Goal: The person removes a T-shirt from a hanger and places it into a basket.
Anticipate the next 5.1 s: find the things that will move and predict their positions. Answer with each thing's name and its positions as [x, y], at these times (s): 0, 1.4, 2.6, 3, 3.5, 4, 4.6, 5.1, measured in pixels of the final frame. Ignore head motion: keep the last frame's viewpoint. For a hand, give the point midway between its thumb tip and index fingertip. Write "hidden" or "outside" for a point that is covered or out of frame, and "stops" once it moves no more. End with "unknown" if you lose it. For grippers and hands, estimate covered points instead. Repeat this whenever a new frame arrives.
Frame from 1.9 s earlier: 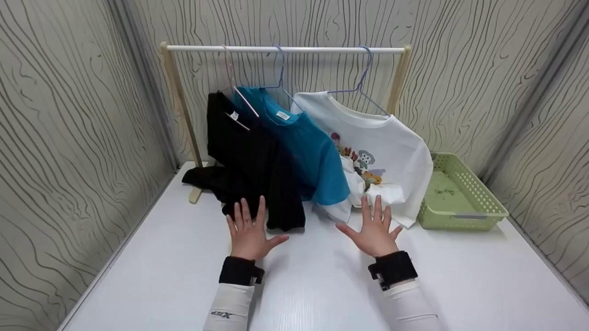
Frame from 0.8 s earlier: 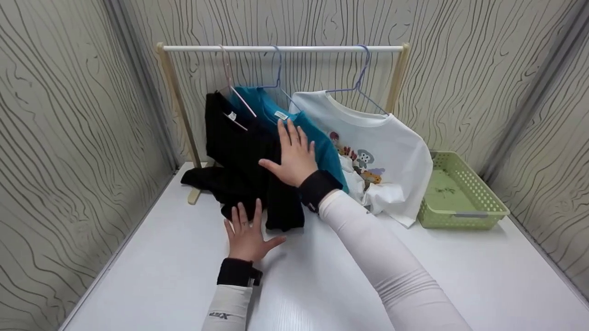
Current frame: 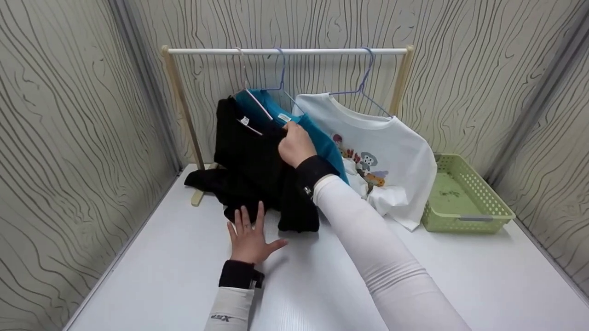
black T-shirt: [260, 170] [300, 212] [324, 258] [319, 261] [321, 260] [323, 256] [321, 250] [318, 254]
pink wire hanger: [250, 101] [302, 160] [334, 217] [344, 233] [349, 230] [364, 211] [410, 187] [464, 178]
left hand: [280, 230] [257, 210] [286, 239] [297, 247] [285, 235] [273, 227] [277, 230] [272, 233]
right hand: [292, 139] [371, 211] [389, 222] [349, 234] [362, 228] [392, 219] [436, 203] [480, 206]

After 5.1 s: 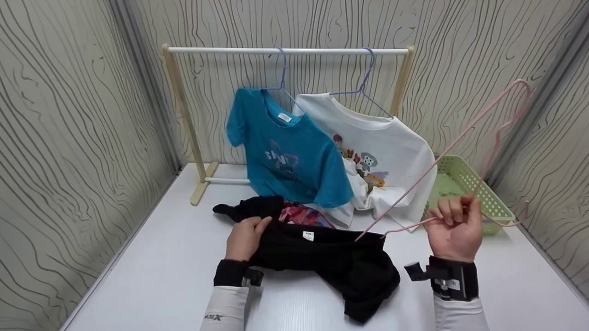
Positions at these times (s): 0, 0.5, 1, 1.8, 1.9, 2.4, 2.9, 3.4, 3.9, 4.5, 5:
pink wire hanger: [465, 179] [442, 189] [386, 209] [345, 240] [345, 240] [330, 218] [319, 206] [339, 176] [321, 166] [275, 90] [257, 100]
left hand: [272, 233] [269, 238] [270, 236] [311, 244] [310, 246] [290, 235] [282, 227] [271, 208] [312, 245] [311, 252] [310, 250]
right hand: [480, 208] [470, 206] [409, 212] [356, 237] [356, 237] [379, 227] [402, 230] [418, 219] [394, 208] [332, 130] [301, 128]

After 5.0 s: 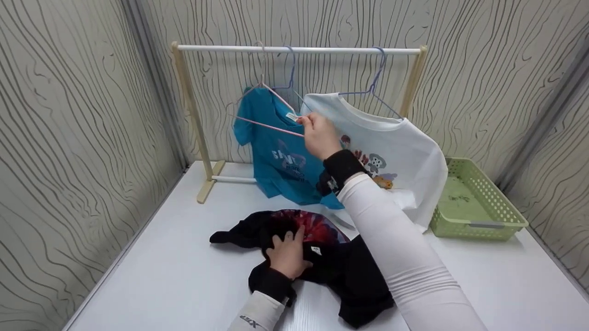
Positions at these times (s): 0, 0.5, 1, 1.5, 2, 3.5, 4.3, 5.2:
black T-shirt: [322, 260] [319, 259] [315, 258] [316, 257] [307, 225] [364, 221] [494, 170] [468, 181]
left hand: [315, 251] [310, 252] [304, 251] [294, 240] [289, 203] [311, 220] unknown
right hand: [308, 128] [305, 145] [331, 201] [337, 234] [344, 224] [375, 213] [514, 165] [489, 185]

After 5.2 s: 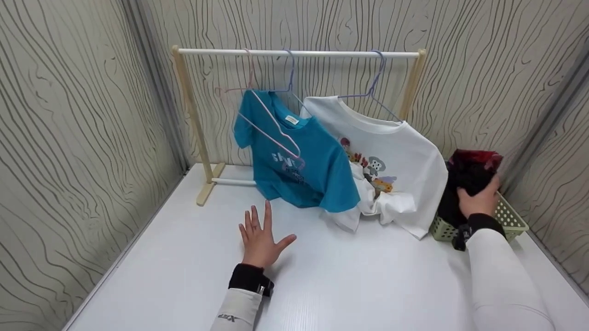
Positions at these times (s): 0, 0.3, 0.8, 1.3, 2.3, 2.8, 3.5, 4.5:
black T-shirt: [467, 184] [459, 195] [455, 193] [455, 194] [457, 198] stops
teal T-shirt: [295, 155] [295, 155] [295, 155] [295, 155] [295, 155] [295, 155] [294, 155] [308, 154]
blue wire hanger: [291, 92] [291, 92] [291, 92] [291, 92] [291, 92] [291, 92] [290, 92] [316, 84]
right hand: [489, 188] [472, 200] [456, 209] [460, 203] [427, 124] [345, 142] [331, 142] [360, 152]

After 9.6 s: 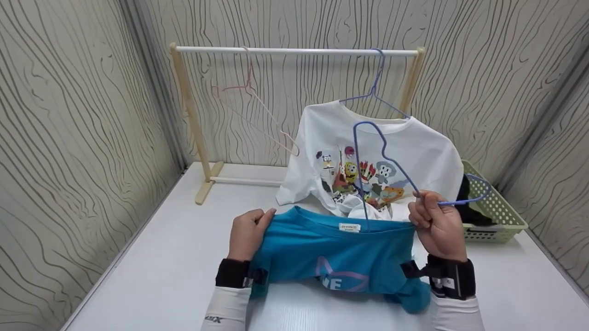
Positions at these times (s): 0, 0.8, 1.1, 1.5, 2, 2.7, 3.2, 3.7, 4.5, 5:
blue wire hanger: [400, 188] [484, 178] [488, 180] [418, 196] [372, 214] [354, 235] [348, 226] [323, 205] [330, 197] [353, 173]
left hand: [274, 228] [273, 231] [271, 234] [271, 238] [278, 210] [314, 241] [301, 235] [279, 225] [279, 212] [303, 224]
right hand: [429, 204] [501, 204] [507, 205] [446, 202] [388, 215] [359, 231] [367, 224] [403, 224] [415, 221] [435, 213]

